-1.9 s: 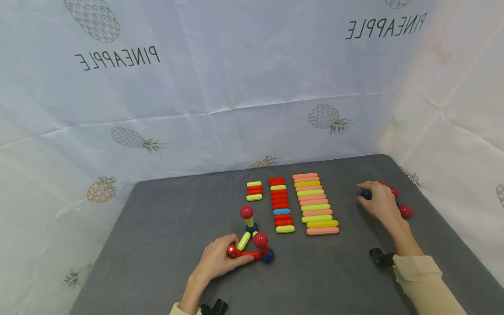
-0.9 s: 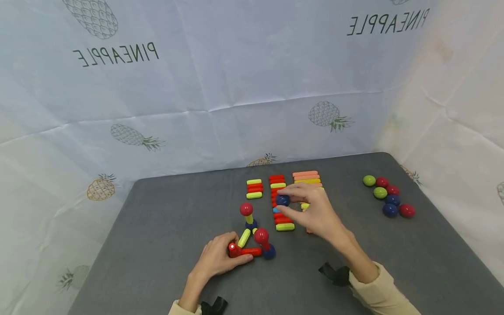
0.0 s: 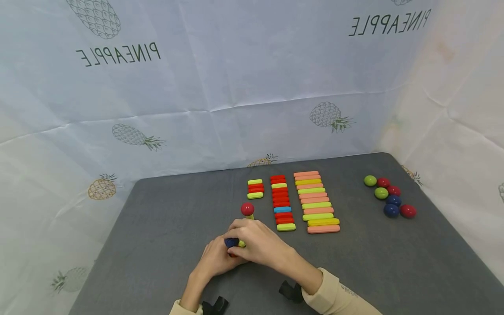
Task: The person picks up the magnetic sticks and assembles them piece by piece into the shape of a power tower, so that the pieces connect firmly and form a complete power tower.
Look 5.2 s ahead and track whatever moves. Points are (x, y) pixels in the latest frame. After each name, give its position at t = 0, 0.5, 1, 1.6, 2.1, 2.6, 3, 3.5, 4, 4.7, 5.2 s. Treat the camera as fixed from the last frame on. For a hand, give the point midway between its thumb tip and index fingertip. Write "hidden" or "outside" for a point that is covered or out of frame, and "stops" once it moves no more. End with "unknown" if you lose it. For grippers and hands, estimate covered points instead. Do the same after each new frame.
blue magnetic ball: (232, 242) (233, 241) (232, 238) (235, 238) (236, 237) (234, 235) (233, 236) (234, 236) (233, 236) (234, 238) (229, 228)
long pink magnetic stick: (324, 229) (324, 229) (324, 229) (318, 230) (317, 233) (276, 229) (248, 247) (246, 243) (246, 243) (255, 240) (248, 237)
left hand: (242, 258) (241, 258) (243, 254) (243, 257) (242, 250) (241, 248) (240, 246) (241, 247) (241, 247) (244, 253) (236, 244)
right hand: (225, 249) (226, 250) (262, 227) (319, 237) (314, 238) (271, 235) (244, 254) (245, 250) (245, 249) (256, 249) (266, 247)

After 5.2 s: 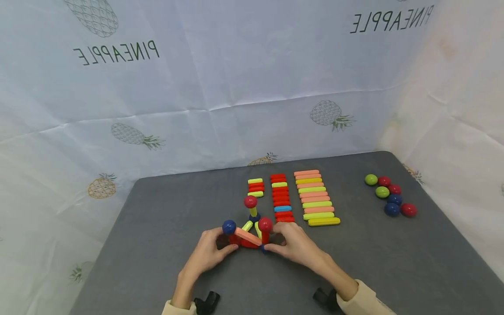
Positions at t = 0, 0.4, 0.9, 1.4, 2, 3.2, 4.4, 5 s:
magnetic stick and ball tower: (250, 233) (244, 239) (244, 243) (247, 239) (244, 236) (242, 233) (241, 239) (240, 237)
blue magnetic ball: (229, 227) (227, 218) (231, 218) (235, 215) (239, 209) (239, 208) (255, 220) (254, 221)
long pink magnetic stick: (248, 236) (235, 239) (233, 237) (236, 232) (236, 230) (236, 227) (241, 229) (240, 226)
long yellow magnetic stick: (324, 221) (324, 221) (324, 221) (319, 223) (306, 223) (233, 244) (230, 240) (227, 235)
long lime magnetic stick: (319, 215) (319, 215) (319, 215) (319, 215) (319, 215) (319, 215) (314, 217) (310, 221)
left hand: (236, 244) (228, 235) (222, 260) (238, 264) (231, 255) (230, 255) (225, 238) (231, 246)
right hand: (266, 247) (247, 264) (263, 267) (317, 229) (301, 225) (235, 248) (314, 225) (307, 223)

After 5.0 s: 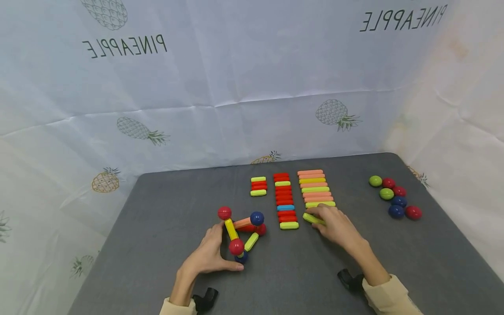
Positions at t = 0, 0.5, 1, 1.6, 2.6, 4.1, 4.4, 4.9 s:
blue magnetic ball: (257, 219) (266, 230) (266, 227) stops
long pink magnetic stick: (243, 223) (252, 228) (254, 224) (254, 224) (255, 223) (254, 223) (254, 223) hidden
long yellow magnetic stick: (232, 229) (240, 229) (241, 225) stops
long lime magnetic stick: (314, 220) (281, 223) (246, 247) (244, 240) (253, 240) stops
short lime magnetic stick: (258, 192) (258, 192) (258, 192) (258, 192) (258, 192) (256, 190) (254, 193) (252, 225)
right hand: (310, 223) (278, 229) (244, 254) (242, 247) (266, 201) (252, 194) (251, 198) (248, 232)

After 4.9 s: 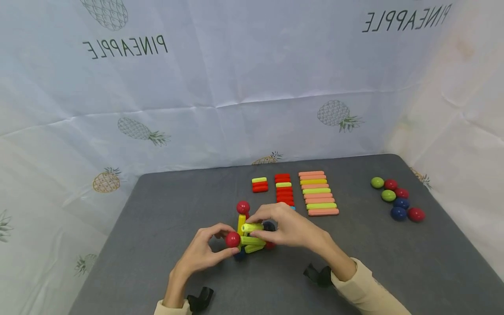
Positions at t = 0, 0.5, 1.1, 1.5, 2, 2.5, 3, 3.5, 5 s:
magnetic stick and ball tower: (250, 236) (248, 236) (246, 235) (247, 234) (243, 241) (243, 244) (242, 243) (239, 242) (232, 241)
blue magnetic ball: (269, 227) (268, 231) (266, 235) (266, 237) (240, 258) (239, 258) (236, 257) (226, 255) (224, 251)
long pink magnetic stick: hidden hidden hidden hidden hidden (250, 247) (249, 246) (243, 249) (239, 248)
short lime magnetic stick: (252, 227) (250, 238) (248, 239) (248, 237) (231, 240) (231, 241) (229, 240) (225, 236) (225, 233)
short red magnetic stick: (260, 189) (260, 189) (260, 189) (260, 189) (260, 189) (260, 189) (255, 190) (258, 200) (233, 241)
left hand: (236, 246) (237, 247) (237, 247) (235, 247) (221, 236) (229, 243) (232, 240) (227, 237) (224, 234)
right hand: (249, 235) (248, 244) (246, 245) (250, 246) (234, 267) (256, 199) (255, 197) (254, 202) (233, 248)

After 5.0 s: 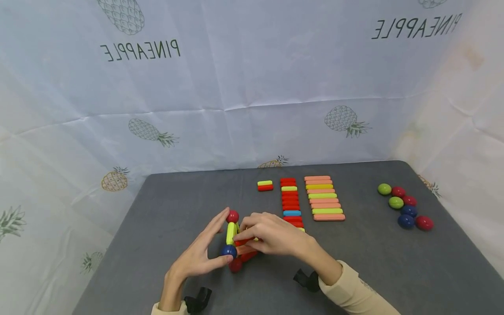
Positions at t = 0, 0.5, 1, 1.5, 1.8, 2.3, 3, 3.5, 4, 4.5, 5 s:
blue magnetic ball: (230, 252) (230, 251) (226, 246) (223, 244) (220, 229) (228, 221) (231, 220) stops
short lime magnetic stick: (232, 234) (231, 233) (231, 227) (231, 229) (235, 220) (243, 226) (245, 226) (247, 226) (247, 225) (247, 226) (243, 224)
short red magnetic stick: (240, 242) (241, 248) (238, 241) (241, 241) (235, 236) (229, 238) (231, 237) stops
short red magnetic stick: (265, 188) (265, 188) (265, 188) (265, 188) (265, 188) (265, 188) (261, 189) (264, 197) (257, 193) (249, 211) (250, 240)
left hand: (230, 235) (229, 234) (230, 233) (230, 235) (220, 232) (227, 236) (232, 237) stops
right hand: (239, 249) (240, 253) (234, 248) (240, 245) (245, 251) (237, 260) (259, 191) (263, 199) (252, 195) (243, 217) (245, 249)

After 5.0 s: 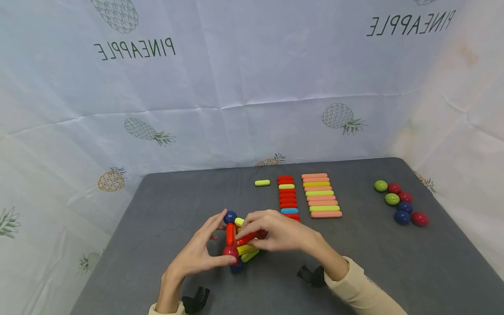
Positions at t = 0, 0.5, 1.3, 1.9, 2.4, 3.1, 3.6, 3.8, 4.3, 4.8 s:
magnetic stick and ball tower: (242, 243) (240, 243) (240, 244) (246, 238) (247, 238) (250, 234) stops
blue magnetic ball: (230, 218) (229, 218) (230, 217) (225, 231) (226, 237) stops
short red magnetic stick: (231, 234) (230, 234) (231, 235) (237, 240) (242, 243) (247, 240) stops
short red magnetic stick: (247, 238) (244, 244) (245, 245) (254, 232) (257, 231) (259, 226) stops
short lime magnetic stick: (262, 183) (262, 183) (262, 183) (262, 183) (260, 192) (248, 193) (250, 198) stops
left hand: (232, 234) (231, 234) (231, 238) (237, 241) (243, 240) (248, 236) stops
right hand: (242, 247) (241, 251) (241, 251) (254, 188) (260, 192) (246, 196) (247, 203) (246, 204) (246, 203) (282, 225)

